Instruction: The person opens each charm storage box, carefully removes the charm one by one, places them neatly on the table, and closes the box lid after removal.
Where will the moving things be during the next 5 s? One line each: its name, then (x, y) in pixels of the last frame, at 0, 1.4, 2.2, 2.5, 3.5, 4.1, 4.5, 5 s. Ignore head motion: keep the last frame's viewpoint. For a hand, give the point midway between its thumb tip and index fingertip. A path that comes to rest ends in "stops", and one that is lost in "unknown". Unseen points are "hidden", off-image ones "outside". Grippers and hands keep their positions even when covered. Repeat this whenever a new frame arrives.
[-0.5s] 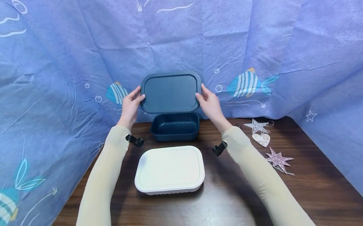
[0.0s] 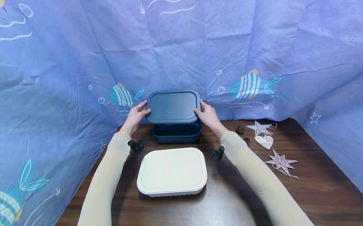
dark blue box lid: (173, 107) (177, 121) (177, 124) (177, 124) (175, 127) stops
left hand: (148, 104) (155, 121) (156, 123) (156, 124) (154, 127) (153, 129) stops

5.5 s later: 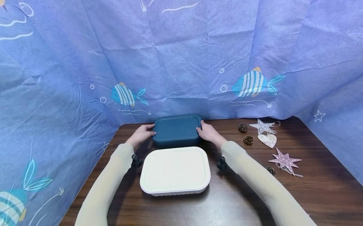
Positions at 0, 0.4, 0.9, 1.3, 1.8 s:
right hand: (200, 124) (193, 119) stops

